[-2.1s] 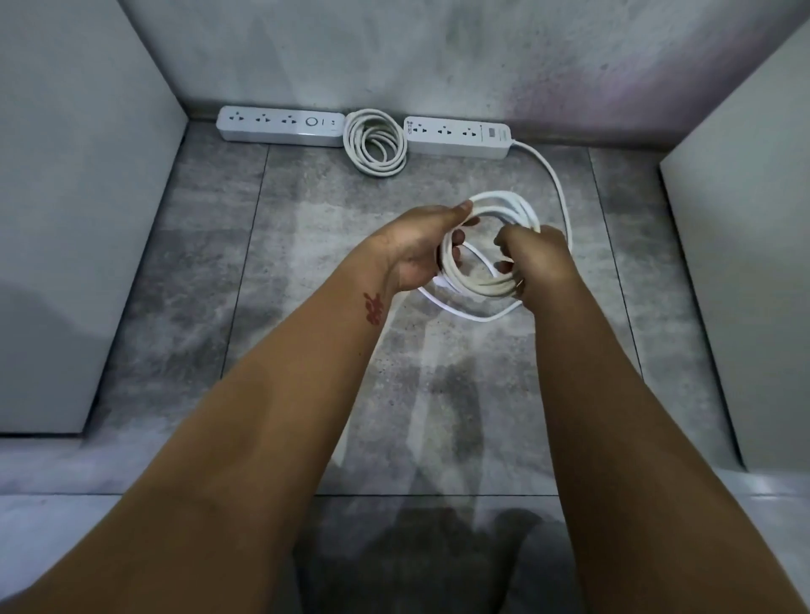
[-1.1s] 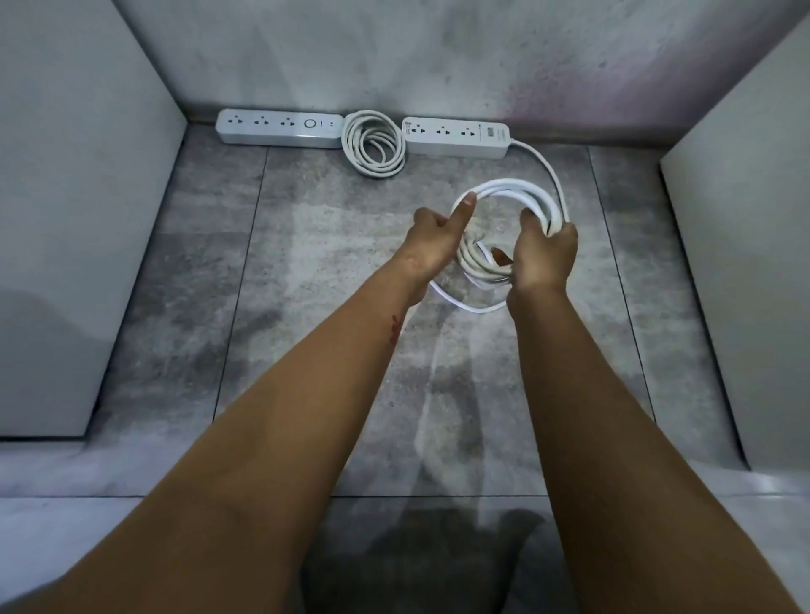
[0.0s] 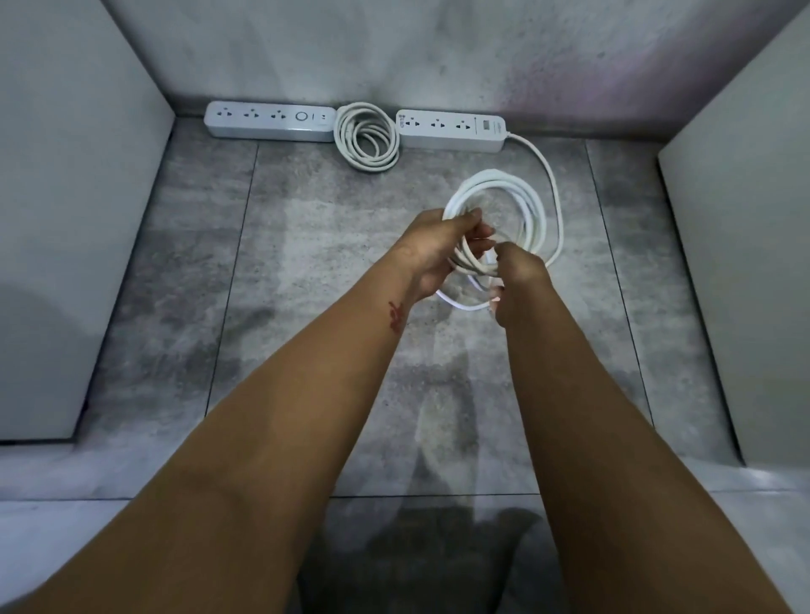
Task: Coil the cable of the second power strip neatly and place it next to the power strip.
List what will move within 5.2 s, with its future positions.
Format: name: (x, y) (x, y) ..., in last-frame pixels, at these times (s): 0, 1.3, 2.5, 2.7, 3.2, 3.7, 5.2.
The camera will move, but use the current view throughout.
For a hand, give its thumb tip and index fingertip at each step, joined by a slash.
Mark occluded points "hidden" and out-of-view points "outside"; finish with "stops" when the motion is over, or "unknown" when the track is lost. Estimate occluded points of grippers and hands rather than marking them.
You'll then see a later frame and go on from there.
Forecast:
white power cable with plug: (495, 225) (482, 225) (478, 229) (477, 239) (470, 247) (486, 266) (539, 252)
left hand: (476, 217)/(483, 227) (463, 225)/(441, 171) (447, 229)/(444, 192) (455, 237)/(456, 200) (448, 241)/(457, 241) (489, 243)/(485, 235) (574, 192)/(545, 220)
right hand: (491, 239)/(485, 252) (495, 240)/(491, 217) (490, 219)/(507, 211) (489, 222)/(487, 221) (489, 254)/(514, 222) (505, 231)/(513, 233) (555, 221)/(565, 221)

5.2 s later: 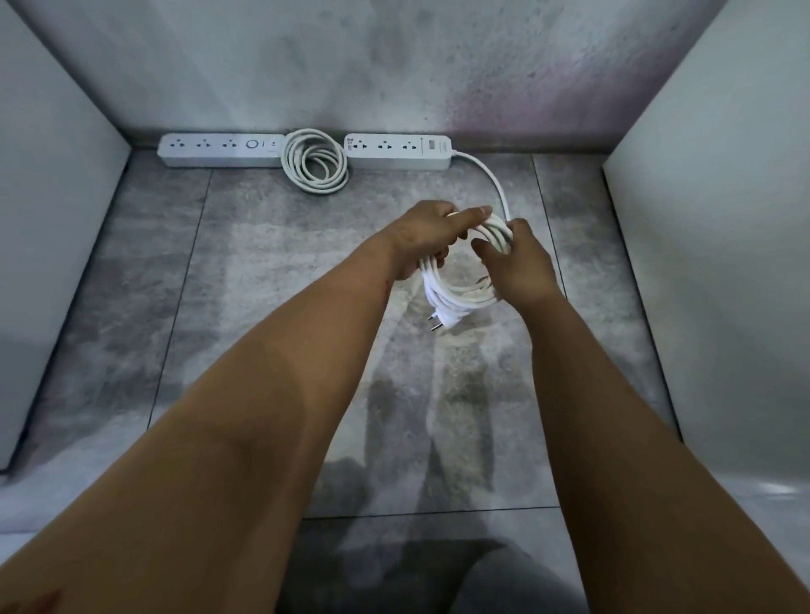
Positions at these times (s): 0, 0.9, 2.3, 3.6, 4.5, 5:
white power cable with plug: (466, 266) (478, 247) (435, 235) (457, 231) (467, 230) (468, 223)
left hand: (490, 207)/(467, 235) (418, 202)/(458, 266) (406, 244)/(432, 220) (445, 213)/(456, 208) (452, 223)/(459, 220) (458, 213)/(474, 207)
right hand: (478, 235)/(492, 235) (495, 260)/(483, 263) (447, 228)/(459, 225) (467, 208)/(473, 195) (480, 244)/(479, 253) (480, 203)/(489, 194)

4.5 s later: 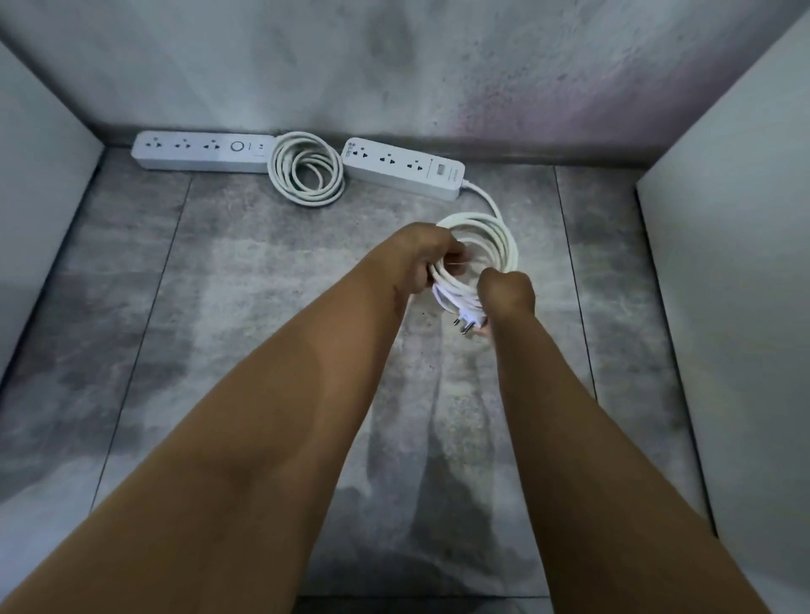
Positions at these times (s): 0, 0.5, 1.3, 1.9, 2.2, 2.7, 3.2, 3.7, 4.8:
white power cable with plug: (475, 262) (476, 253) (488, 233) (479, 228) (479, 217) (484, 200) (498, 179) (489, 171) (493, 183)
left hand: (457, 253)/(465, 252) (464, 242)/(483, 236) (400, 190)/(455, 254) (472, 230)/(484, 238) (468, 237)/(471, 236) (461, 207)/(473, 200) (484, 170)/(465, 155) (481, 160)/(472, 153) (429, 177)/(417, 149)
right hand: (488, 279)/(487, 286) (491, 231)/(503, 220) (496, 256)/(488, 254) (470, 251)/(467, 251) (465, 227)/(471, 246) (477, 223)/(477, 230) (486, 198)/(480, 210) (459, 194)/(466, 187) (447, 196)/(470, 185)

